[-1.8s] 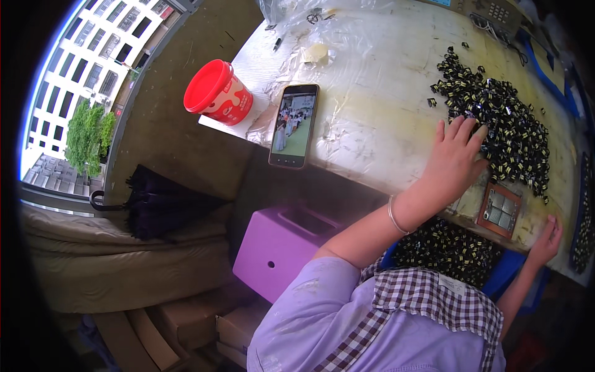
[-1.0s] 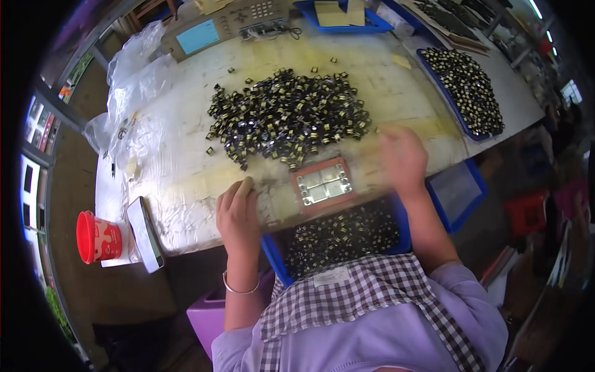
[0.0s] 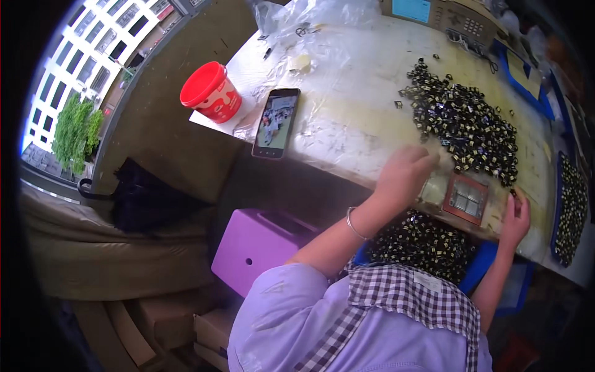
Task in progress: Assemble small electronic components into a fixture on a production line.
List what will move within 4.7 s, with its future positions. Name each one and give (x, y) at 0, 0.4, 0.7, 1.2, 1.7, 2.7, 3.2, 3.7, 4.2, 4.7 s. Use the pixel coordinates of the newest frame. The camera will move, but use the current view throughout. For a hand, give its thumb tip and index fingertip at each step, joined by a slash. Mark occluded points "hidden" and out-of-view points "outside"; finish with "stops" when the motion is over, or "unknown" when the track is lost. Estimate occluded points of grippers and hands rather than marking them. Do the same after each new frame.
small black and yellow transformer: (512, 193) (507, 187) (509, 191) (481, 190) (460, 192) hidden hidden hidden hidden hidden
small black and yellow transformer: hidden hidden hidden hidden hidden (491, 173) (486, 185) (475, 190) (454, 186) hidden
left hand: (429, 168)/(434, 157) (447, 186)/(454, 175) (460, 198)/(468, 193) (458, 198)/(465, 192) (452, 172)/(452, 165) (462, 201)/(466, 195) (461, 198)/(464, 193) (461, 197)/(467, 190) (450, 180)/(455, 173) (465, 189)/(469, 179)
right hand: (512, 197)/(516, 188) (505, 190)/(511, 184) (505, 195)/(512, 187) (478, 196)/(483, 186) (461, 200)/(465, 192) (488, 177)/(494, 168) (484, 188)/(490, 181) (474, 194)/(480, 189) (463, 197)/(463, 191) (473, 203)/(476, 198)

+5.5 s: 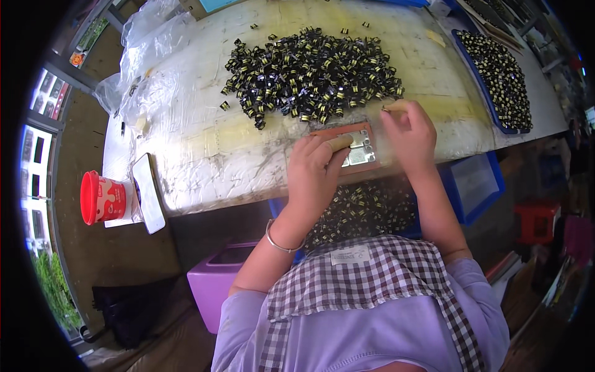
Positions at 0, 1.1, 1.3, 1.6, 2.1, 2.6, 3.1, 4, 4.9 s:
right hand: (383, 116)/(393, 109) (389, 119)/(392, 108) (388, 119)/(393, 110) (390, 119)/(390, 108) (390, 119)/(391, 107) (392, 119)/(395, 114) (360, 129)/(366, 121) (363, 129)/(369, 121) (390, 121)/(390, 112)

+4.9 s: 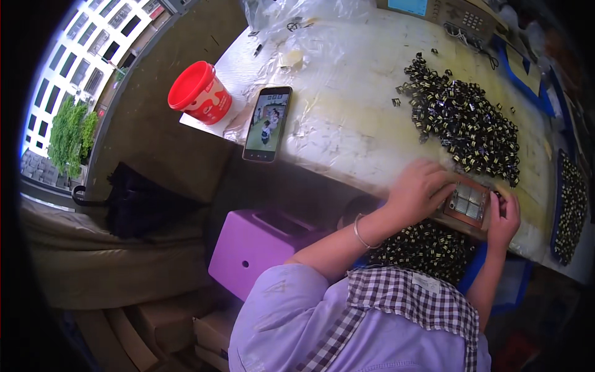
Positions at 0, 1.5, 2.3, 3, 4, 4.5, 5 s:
small black and yellow transformer: (496, 193) (495, 192) (483, 185) (483, 183) (495, 193) stops
left hand: (450, 187)/(451, 178) (450, 190)/(451, 179) (424, 172)/(426, 165) (424, 170)/(425, 163) (450, 191)/(452, 180) stops
right hand: (493, 195)/(497, 188) (493, 194)/(497, 186) (476, 189)/(483, 184) (475, 186)/(482, 181) (493, 193)/(497, 186) stops

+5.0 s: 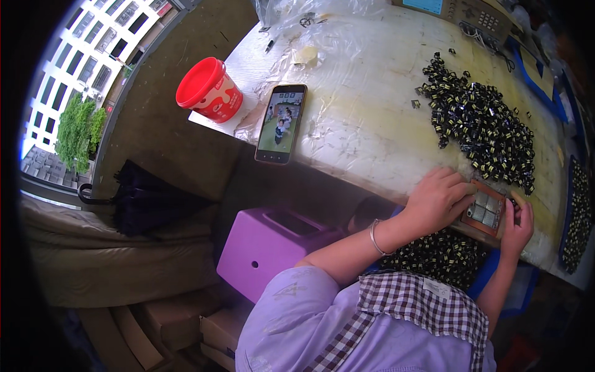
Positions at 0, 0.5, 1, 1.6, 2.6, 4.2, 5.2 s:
left hand: (471, 200)/(472, 189) (471, 200)/(471, 189) (448, 188)/(452, 182) (447, 183)/(451, 178) (471, 203)/(473, 192) (171, 281)/(202, 339) (314, 315)/(376, 314)
right hand: (510, 202)/(514, 194) (511, 201)/(514, 193) (493, 197)/(500, 190) (494, 198)/(502, 193) (511, 201)/(515, 194) (514, 202)/(517, 194) (514, 198)/(518, 189)

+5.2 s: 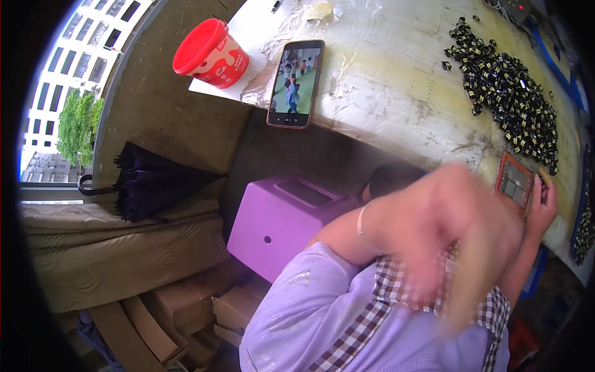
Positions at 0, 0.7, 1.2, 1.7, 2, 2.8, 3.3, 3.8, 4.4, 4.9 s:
small black and yellow transformer: (540, 175) (541, 177) (542, 178) (540, 175) (542, 178) (547, 190) (544, 191) (549, 212) stops
small black and yellow transformer: hidden hidden hidden hidden hidden hidden hidden (552, 169) (526, 174) (519, 175)
left hand: (386, 324)/(452, 309) (510, 144)/(502, 141) (510, 146)/(502, 141) (509, 146)/(499, 141) (504, 148)/(495, 142) (509, 145)/(516, 135) (502, 164)/(510, 153) (510, 185)/(516, 178) stops
right hand: (538, 179)/(542, 171) (540, 181)/(542, 174) (539, 182)/(543, 172) (538, 178)/(541, 169) (535, 182)/(539, 174) (510, 183)/(518, 176) (504, 187)/(512, 180) (543, 170)/(547, 163) (523, 178)/(529, 164) (519, 183)/(523, 172)

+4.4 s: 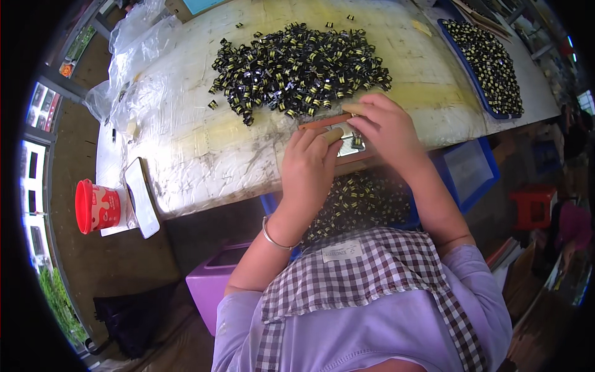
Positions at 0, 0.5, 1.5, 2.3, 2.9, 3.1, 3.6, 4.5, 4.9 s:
small black and yellow transformer: (353, 115) (346, 124) (363, 120) (356, 123) (334, 125) (336, 136) (330, 137) hidden hidden
left hand: (337, 143)/(336, 135) (337, 140)/(338, 131) (348, 144)/(347, 134) (320, 114)/(314, 108) (301, 133)/(297, 127) (307, 139)/(300, 132) (320, 139)/(318, 131) (340, 143)/(338, 134) (348, 148)/(347, 135)
right hand: (353, 122)/(349, 105) (351, 130)/(349, 117) (369, 124)/(365, 113) (364, 128)/(362, 118) (341, 131)/(340, 120) (343, 139)/(341, 129) (338, 143)/(338, 135) (347, 118)/(344, 105) (361, 120)/(360, 110)

